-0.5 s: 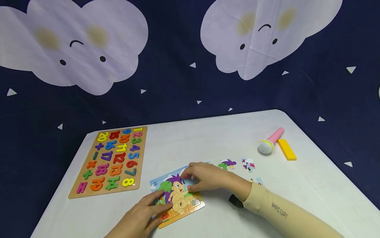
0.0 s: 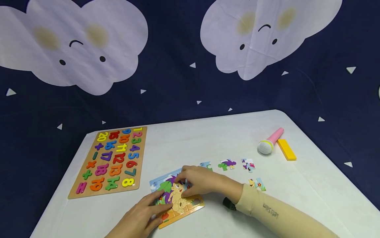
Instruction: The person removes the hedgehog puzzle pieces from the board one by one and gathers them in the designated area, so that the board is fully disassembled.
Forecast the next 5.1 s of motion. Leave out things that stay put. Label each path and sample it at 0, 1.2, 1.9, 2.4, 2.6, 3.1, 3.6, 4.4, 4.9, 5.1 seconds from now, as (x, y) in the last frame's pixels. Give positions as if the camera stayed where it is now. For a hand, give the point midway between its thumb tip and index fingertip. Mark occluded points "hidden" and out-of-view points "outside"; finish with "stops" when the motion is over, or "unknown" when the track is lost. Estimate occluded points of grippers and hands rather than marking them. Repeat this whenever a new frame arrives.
hedgehog face puzzle piece: (176, 192) (176, 192) (176, 192) (176, 192) (176, 191) (178, 189) (188, 187) (223, 178) (233, 181) (234, 184)
right hand: (179, 191) (176, 192) (176, 192) (176, 192) (176, 192) (178, 190) (188, 186) (225, 177) (235, 180) (235, 183)

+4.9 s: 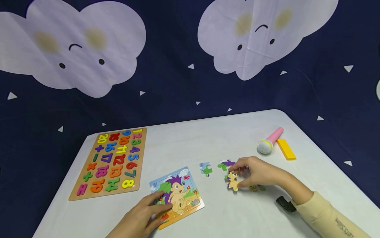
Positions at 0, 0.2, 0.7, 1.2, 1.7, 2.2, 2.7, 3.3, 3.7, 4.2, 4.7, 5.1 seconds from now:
left hand: (169, 217) (169, 217) (169, 216) (170, 216) (169, 218) (166, 211) (162, 205) stops
right hand: (234, 180) (235, 183) (234, 185) (234, 185) (234, 185) (229, 181) (198, 186) (172, 201) (167, 201) (168, 203) (167, 202) (167, 200)

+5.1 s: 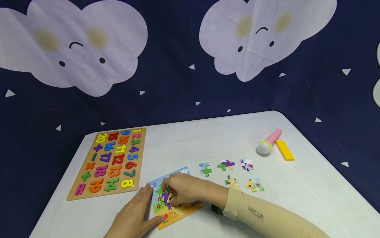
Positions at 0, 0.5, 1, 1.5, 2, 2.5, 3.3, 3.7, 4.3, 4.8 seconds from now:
puzzle piece with purple spines and red flower: (162, 200) (163, 199) (164, 198) (175, 191) (191, 187) (206, 184) (210, 187) (210, 187) (208, 187) hidden
right hand: (167, 200) (166, 202) (168, 200) (178, 192) (195, 188) (210, 186) (214, 189) (215, 189) (207, 186) (193, 196)

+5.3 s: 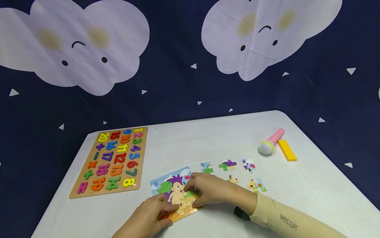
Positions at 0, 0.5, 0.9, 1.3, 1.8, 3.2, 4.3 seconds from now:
green and orange corner puzzle piece: (192, 200) (192, 200) (192, 200) (192, 199) (192, 199) (200, 197) (244, 198)
right hand: (188, 201) (189, 202) (189, 200) (189, 200) (190, 204) (200, 196) (243, 198)

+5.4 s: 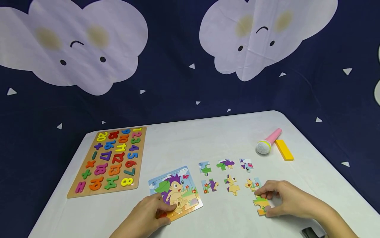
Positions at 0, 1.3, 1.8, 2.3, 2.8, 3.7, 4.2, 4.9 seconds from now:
left hand: (174, 216) (175, 216) (173, 216) (166, 222) stops
right hand: (261, 205) (260, 205) (243, 194) (216, 189) (194, 196) (180, 208) (178, 207) (177, 209)

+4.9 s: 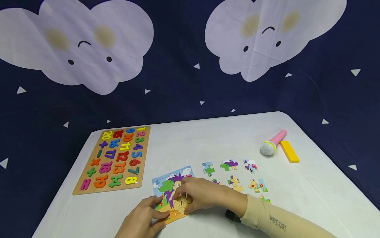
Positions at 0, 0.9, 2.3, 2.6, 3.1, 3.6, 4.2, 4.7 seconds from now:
hedgehog belly puzzle piece: (181, 204) (193, 200) (241, 199) (241, 203) (242, 204) (242, 206) (241, 209) (241, 209)
right hand: (180, 208) (194, 203) (239, 203) (241, 206) (241, 207) (242, 209) (223, 198) (202, 195)

